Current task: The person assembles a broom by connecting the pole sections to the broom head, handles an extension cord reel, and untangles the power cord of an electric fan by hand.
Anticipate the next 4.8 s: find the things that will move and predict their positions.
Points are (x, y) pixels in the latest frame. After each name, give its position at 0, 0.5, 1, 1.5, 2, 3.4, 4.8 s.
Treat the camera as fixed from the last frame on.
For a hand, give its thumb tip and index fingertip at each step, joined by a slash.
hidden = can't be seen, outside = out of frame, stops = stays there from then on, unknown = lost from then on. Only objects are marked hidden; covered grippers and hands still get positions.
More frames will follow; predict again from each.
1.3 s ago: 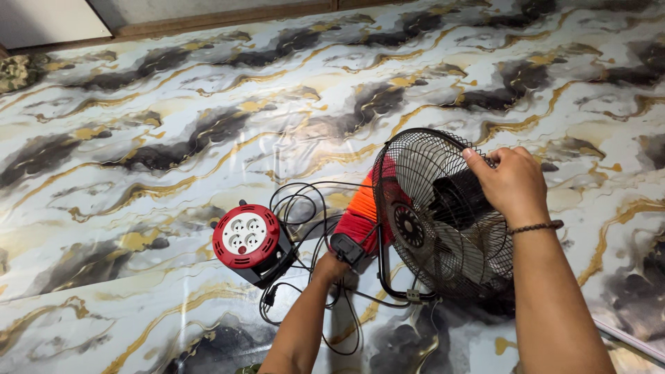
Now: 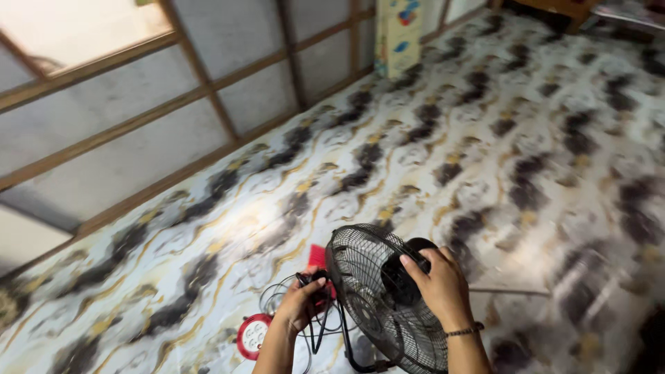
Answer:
black wire-cage electric fan: (390, 296) (501, 282) (590, 214) (660, 167) outside outside outside
black fan power cord: (314, 301) (396, 269) (472, 200) (549, 151) (621, 109) outside outside
left hand: (320, 284)/(315, 272) (404, 270)/(397, 258) (487, 178)/(483, 181) (567, 133)/(567, 127) (632, 103)/(625, 101) outside outside
right hand: (405, 257)/(421, 254) (520, 252)/(537, 250) (614, 178)/(633, 181) outside outside outside outside

